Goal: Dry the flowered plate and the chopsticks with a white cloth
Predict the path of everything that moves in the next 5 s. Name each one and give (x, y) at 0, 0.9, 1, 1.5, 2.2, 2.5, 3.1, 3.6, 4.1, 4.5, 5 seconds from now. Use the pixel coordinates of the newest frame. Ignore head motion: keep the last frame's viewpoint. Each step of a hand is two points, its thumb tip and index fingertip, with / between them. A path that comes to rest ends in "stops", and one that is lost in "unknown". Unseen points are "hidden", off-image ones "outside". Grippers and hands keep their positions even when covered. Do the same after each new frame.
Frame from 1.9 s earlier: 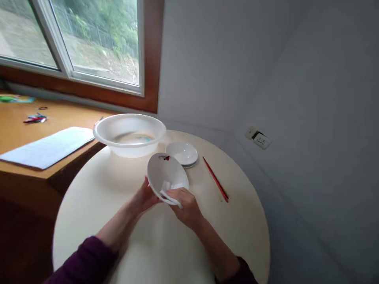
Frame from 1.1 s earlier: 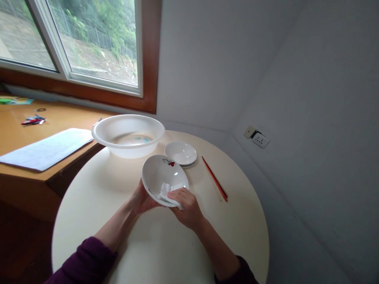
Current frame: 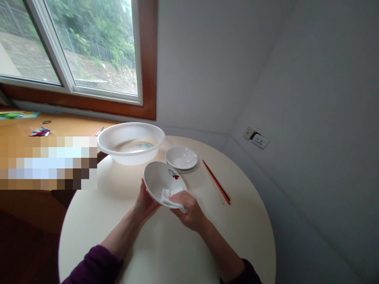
white plate with red flowers: (165, 184) (165, 188) (166, 186) (167, 184) (162, 189) (162, 190) (167, 184) (166, 183) (161, 182) (158, 180) (158, 181)
white cloth: (170, 200) (172, 199) (174, 199) (172, 197) (171, 203) (172, 204) (173, 198) (172, 198) (174, 198) (180, 190) (184, 185)
left hand: (147, 177)/(165, 174) (152, 178)/(172, 178) (150, 177)/(170, 177) (151, 186)/(168, 180) (151, 180)/(163, 176) (155, 182)/(165, 179) (147, 178)/(170, 179) (145, 178)/(165, 175) (145, 176)/(165, 171) (145, 176)/(163, 168) (145, 176)/(162, 168)
right hand: (170, 210)/(168, 202) (170, 212)/(171, 204) (171, 208)/(171, 203) (170, 207)/(169, 201) (168, 216)/(171, 206) (169, 215)/(171, 204) (171, 206)/(173, 202) (168, 207)/(171, 202) (174, 203)/(172, 195) (181, 197)/(176, 187) (185, 194)/(180, 181)

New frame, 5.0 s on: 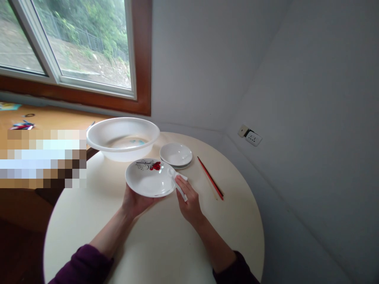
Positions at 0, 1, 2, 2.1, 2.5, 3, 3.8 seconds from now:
white plate with red flowers: (151, 177) (155, 180) (158, 187) (159, 186) (164, 180) (164, 184) (164, 177)
white cloth: (178, 181) (184, 185) (175, 194) (176, 193) (177, 191) stops
left hand: (138, 173)/(156, 164) (142, 176)/(153, 168) (146, 177)/(158, 178) (144, 175)/(159, 176) (146, 176)/(162, 177) (152, 191)/(157, 187) (153, 190)/(148, 177)
right hand: (179, 190)/(174, 178) (186, 181)/(183, 189) (176, 185)/(178, 194) (177, 184)/(179, 194) (180, 183)/(182, 193) stops

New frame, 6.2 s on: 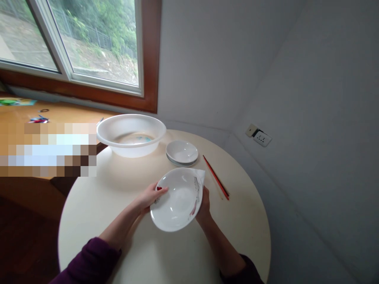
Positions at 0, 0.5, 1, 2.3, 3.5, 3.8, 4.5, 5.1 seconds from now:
white plate with red flowers: (176, 199) (172, 214) (172, 210) (167, 193) (163, 186) (161, 183) (161, 178) (162, 178)
white cloth: (200, 178) (190, 189) hidden (189, 186) (187, 195) (185, 193) (183, 198) (182, 203)
left hand: (171, 187)/(170, 186) (176, 187)/(175, 186) (170, 181)/(166, 175) (163, 176)/(160, 176) (157, 174)/(155, 175) (156, 173)/(156, 177) (152, 173)/(153, 177) (151, 173)/(152, 176)
right hand: (198, 182)/(191, 188) (189, 185)/(179, 193) unknown

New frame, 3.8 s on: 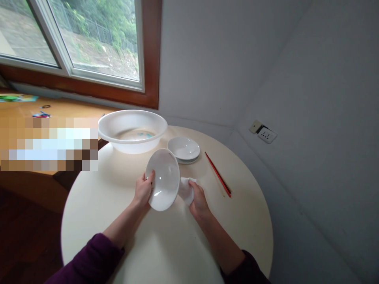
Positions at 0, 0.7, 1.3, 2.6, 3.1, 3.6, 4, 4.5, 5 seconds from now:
white plate with red flowers: (162, 180) (162, 174) (163, 174) (169, 170) (172, 168) (173, 170) stops
white cloth: (187, 190) (184, 195) (182, 199) (181, 202) stops
left hand: (156, 170)/(157, 173) (153, 170)/(154, 174) (152, 170)/(153, 173) (149, 169)/(151, 174) (149, 170)/(151, 164) (150, 170)/(156, 169) (152, 171)/(156, 175) stops
right hand: (189, 180)/(188, 182) (184, 186)/(187, 183) (189, 188)/(183, 190) (181, 183)/(178, 199) (182, 182)/(180, 200) (185, 183)/(185, 202) (186, 182)/(185, 200) stops

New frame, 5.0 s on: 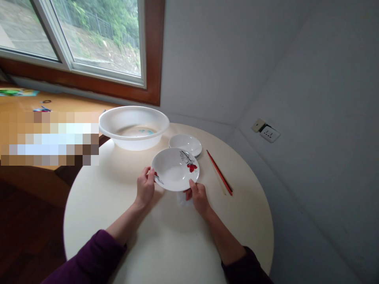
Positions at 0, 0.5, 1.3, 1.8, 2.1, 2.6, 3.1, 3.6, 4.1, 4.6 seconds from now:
white plate with red flowers: (175, 169) (175, 169) (175, 169) (175, 169) (176, 167) (180, 162) (198, 147) (191, 142) (189, 142) (188, 145)
left hand: (154, 168)/(157, 173) (154, 168)/(157, 173) (154, 168)/(157, 173) (153, 169)/(157, 172) (153, 168)/(156, 168) (155, 169)/(158, 166) (161, 171)/(162, 172) stops
right hand: (190, 178)/(186, 197) (191, 178)/(186, 196) (190, 178)/(186, 196) (189, 179)/(187, 197) (190, 179)/(186, 197) (194, 175)/(188, 189) (207, 163)/(198, 173) (201, 155)/(193, 164) (199, 153)/(194, 163) (198, 153)/(193, 162)

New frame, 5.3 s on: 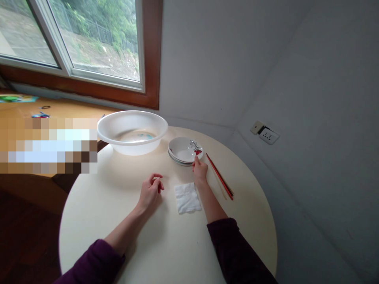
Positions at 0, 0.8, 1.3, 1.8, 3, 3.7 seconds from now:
white cloth: (188, 198) (188, 198) (188, 198) (191, 199) hidden (162, 186)
bunch of red and wooden chopsticks: (220, 177) (220, 177) (224, 182) (228, 194) (168, 182) (169, 174)
left hand: (161, 177)/(163, 178) (161, 178)/(163, 178) (159, 179)/(162, 178) (182, 193)/(180, 187) unknown
right hand: (196, 155)/(193, 166) (215, 175)/(221, 170) (220, 179)/(223, 179) (226, 194)/(226, 194) (173, 185)/(174, 186) (177, 183)/(175, 186)

